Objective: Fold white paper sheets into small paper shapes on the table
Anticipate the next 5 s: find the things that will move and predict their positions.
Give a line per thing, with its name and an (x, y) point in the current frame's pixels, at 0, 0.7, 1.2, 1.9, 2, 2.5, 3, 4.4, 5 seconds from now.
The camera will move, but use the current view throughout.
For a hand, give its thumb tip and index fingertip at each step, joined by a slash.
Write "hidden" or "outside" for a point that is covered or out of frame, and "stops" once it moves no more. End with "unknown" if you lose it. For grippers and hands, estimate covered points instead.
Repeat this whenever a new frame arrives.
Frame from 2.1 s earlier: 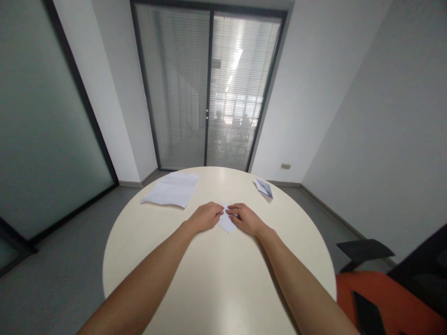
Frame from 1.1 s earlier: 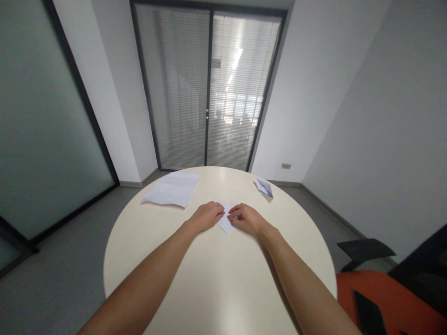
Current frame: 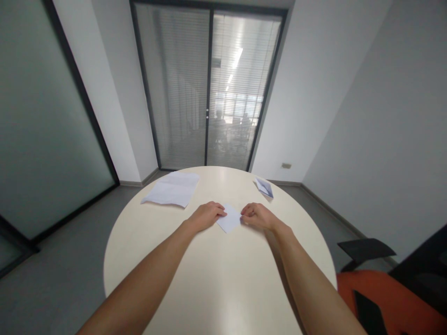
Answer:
left hand: (221, 215)/(227, 216) (223, 215)/(228, 216) (221, 213)/(226, 214) (219, 214)/(227, 213) (221, 216)/(229, 215) (225, 220)/(235, 221) (229, 220)/(232, 216) (222, 212)/(222, 213) (221, 212)/(221, 213)
right hand: (244, 219)/(244, 224) (235, 220)/(231, 219) (242, 219)/(239, 218) (240, 218)/(236, 214) (239, 217)/(235, 213) (239, 216)/(235, 208) (234, 221)/(231, 210) (239, 214)/(238, 207) (241, 210)/(240, 207)

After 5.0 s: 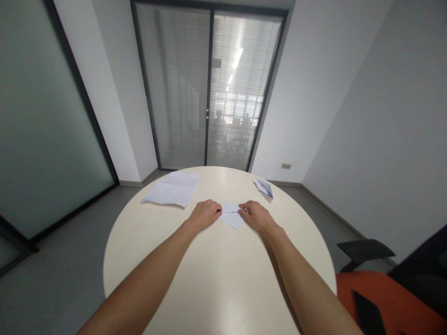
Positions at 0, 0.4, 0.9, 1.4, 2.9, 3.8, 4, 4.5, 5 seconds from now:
white folded paper: (231, 215) (232, 215) (233, 218) (230, 214) (230, 206) stops
left hand: (220, 212)/(221, 213) (220, 212)/(221, 214) (225, 212)/(227, 200) (223, 210)/(225, 208) (216, 208)/(222, 209) (221, 219)/(226, 218) stops
right hand: (240, 210)/(239, 208) (242, 208)/(240, 202) (238, 205)/(235, 197) (235, 205)/(236, 193) (244, 212)/(237, 211) (240, 221)/(231, 216) (239, 222)/(229, 213) (236, 220)/(231, 220) (235, 212)/(236, 218)

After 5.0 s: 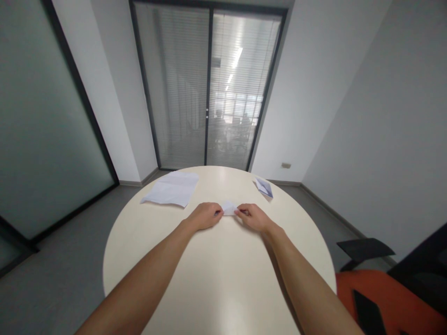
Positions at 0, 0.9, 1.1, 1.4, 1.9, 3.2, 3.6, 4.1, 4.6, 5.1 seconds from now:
left hand: (223, 213)/(223, 216) (220, 212)/(228, 202) (219, 212)/(228, 201) (220, 213)/(229, 209) (223, 214)/(230, 209) (224, 216)/(230, 214) (225, 215)/(231, 214) (223, 214)/(228, 214) (223, 214)/(226, 215) (222, 213)/(221, 216)
right hand: (235, 212)/(236, 218) (237, 208)/(236, 212) (237, 209)/(236, 211) (237, 208)/(235, 209) (237, 208)/(235, 208) (237, 209)/(235, 207) (232, 214)/(222, 207) (230, 217)/(229, 204) (234, 216)/(229, 205) (241, 213)/(237, 212)

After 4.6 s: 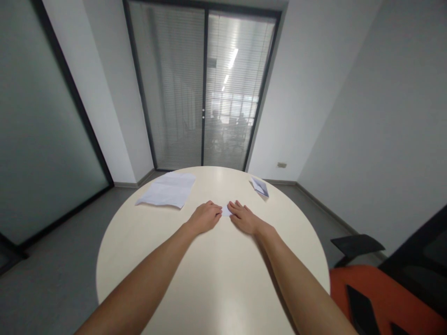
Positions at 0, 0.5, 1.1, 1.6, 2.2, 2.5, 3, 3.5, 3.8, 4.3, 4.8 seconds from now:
left hand: (220, 214)/(223, 216) (219, 213)/(218, 216) (221, 214)/(219, 216) (218, 215)/(217, 216) (220, 214)/(219, 215) (219, 215)/(218, 216) (220, 214)/(219, 215) (219, 213)/(221, 212) (218, 210)/(219, 207) (215, 209)/(217, 203) (214, 206)/(218, 198)
right hand: (231, 216)/(226, 205) (238, 213)/(234, 212) (234, 217)/(230, 217) (242, 218)/(240, 221) (234, 217)/(232, 220) (241, 217)/(240, 221) (233, 215)/(231, 215) (232, 212)/(230, 209) (232, 210)/(229, 208) (232, 208)/(228, 207) (233, 208)/(225, 200)

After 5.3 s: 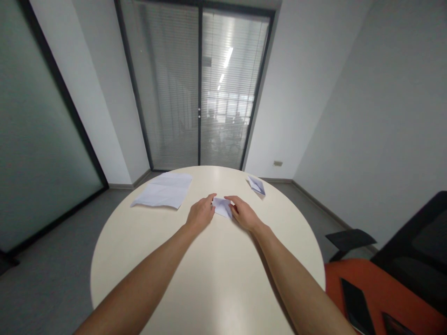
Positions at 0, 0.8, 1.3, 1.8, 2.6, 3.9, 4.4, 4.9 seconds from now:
left hand: (213, 207)/(215, 195) (215, 210)/(221, 209) (217, 214)/(223, 214) (221, 216)/(221, 217) (218, 217)/(222, 211) (217, 217)/(223, 216) (220, 221)/(225, 219) (221, 221)/(225, 216)
right hand: (231, 206)/(224, 198) (231, 210)/(223, 206) (230, 217)/(221, 211) (224, 216)/(221, 215) (224, 223)/(221, 206) (227, 217)/(218, 215) (226, 220)/(220, 213) unknown

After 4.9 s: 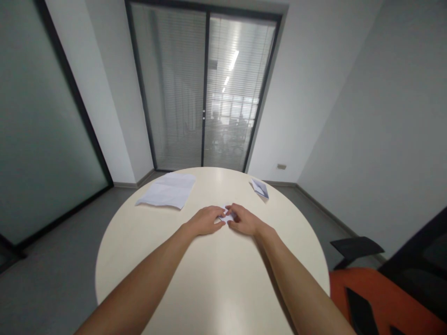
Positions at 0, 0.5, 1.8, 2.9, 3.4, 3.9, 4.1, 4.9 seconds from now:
white folded paper: (226, 217) (225, 215) (225, 207) (224, 201) (224, 198) (224, 203) (225, 205) (227, 206)
left hand: (224, 223)/(228, 218) (225, 220)/(228, 215) (221, 204)/(223, 205) (208, 193)/(209, 194) (202, 189)/(202, 191) (207, 193)/(209, 194) (212, 195)/(213, 196) (222, 209)/(228, 201)

